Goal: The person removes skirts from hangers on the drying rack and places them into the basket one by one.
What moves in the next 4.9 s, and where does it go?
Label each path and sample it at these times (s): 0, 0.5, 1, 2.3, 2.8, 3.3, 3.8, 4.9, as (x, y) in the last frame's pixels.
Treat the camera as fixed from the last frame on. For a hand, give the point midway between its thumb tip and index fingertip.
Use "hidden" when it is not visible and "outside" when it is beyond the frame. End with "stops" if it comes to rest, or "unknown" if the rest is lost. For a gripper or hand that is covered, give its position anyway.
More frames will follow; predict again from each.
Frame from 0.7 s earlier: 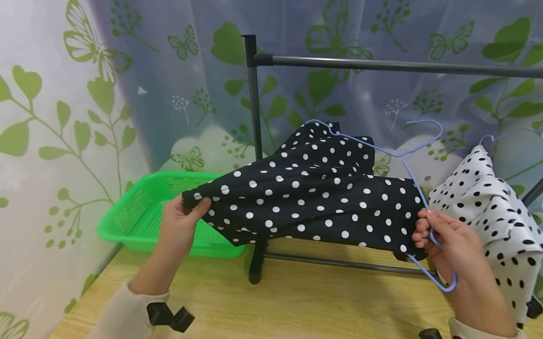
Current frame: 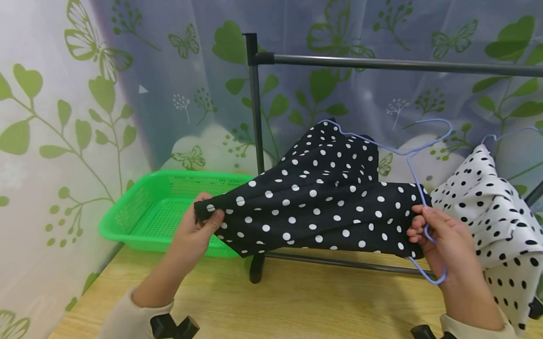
black skirt with white polka dots: (318, 196) (310, 204) (316, 204) (296, 196) (281, 200) (246, 236) (245, 230) (208, 204)
light blue wire hanger: (408, 162) (397, 168) (405, 169) (401, 169) (425, 168) (409, 189) (410, 189) (405, 188)
left hand: (226, 210) (230, 207) (237, 215) (200, 187) (188, 173) (202, 163) (203, 152) (149, 106)
right hand: (408, 207) (394, 210) (400, 210) (400, 211) (414, 207) (408, 210) (408, 210) (402, 209)

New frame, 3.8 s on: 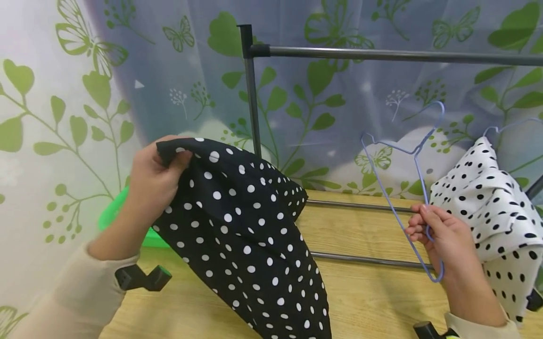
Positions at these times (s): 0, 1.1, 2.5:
black skirt with white polka dots: (242, 226) (204, 201) (152, 146)
left hand: (198, 148) (142, 102) (82, 37)

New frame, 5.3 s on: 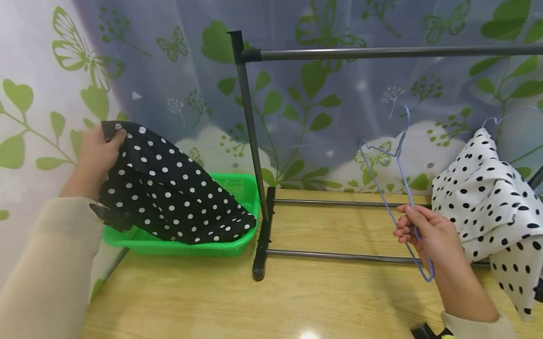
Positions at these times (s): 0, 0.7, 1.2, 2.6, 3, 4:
black skirt with white polka dots: (165, 193) (172, 203) (183, 211) (197, 219) stops
left hand: (133, 133) (135, 153) (160, 162) (193, 212) (192, 211) (195, 188)

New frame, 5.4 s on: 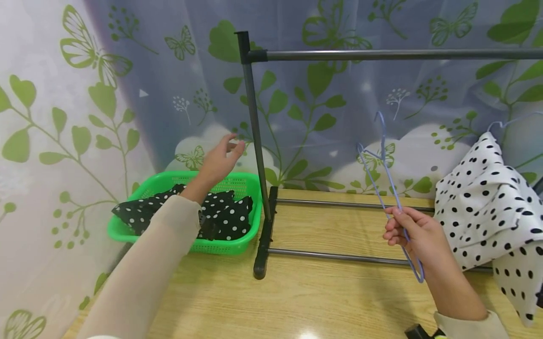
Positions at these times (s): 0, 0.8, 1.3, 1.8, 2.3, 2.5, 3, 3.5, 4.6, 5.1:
light blue wire hanger: (389, 190) (385, 189) (377, 187) (367, 180) (355, 169) (353, 167) (350, 160) (347, 149) (336, 133) (335, 132)
left hand: (244, 140) (266, 144) (273, 144) (279, 147) stops
right hand: (381, 208) (378, 208) (375, 209) (368, 204) (357, 197) (355, 195) (352, 188) (349, 179) (338, 162) (336, 162)

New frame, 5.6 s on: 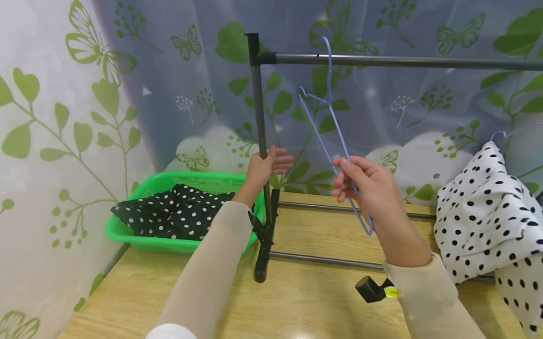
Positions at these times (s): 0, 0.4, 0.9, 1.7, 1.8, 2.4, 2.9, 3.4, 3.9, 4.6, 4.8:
light blue wire hanger: (333, 132) (326, 128) (318, 129) (307, 130) (306, 131) (310, 141) (311, 141) (314, 139) (321, 140) stops
right hand: (333, 162) (326, 159) (322, 160) (313, 159) (312, 159) (317, 164) (327, 164) (339, 161) (354, 160) (375, 164) (379, 165)

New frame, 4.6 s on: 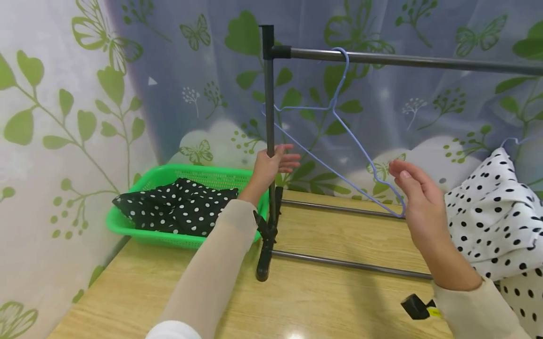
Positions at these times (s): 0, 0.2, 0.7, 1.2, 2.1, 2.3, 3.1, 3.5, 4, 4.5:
right hand: (390, 166) (393, 167) (413, 170) (427, 174) (436, 180) (437, 180) (443, 182) (446, 181) stops

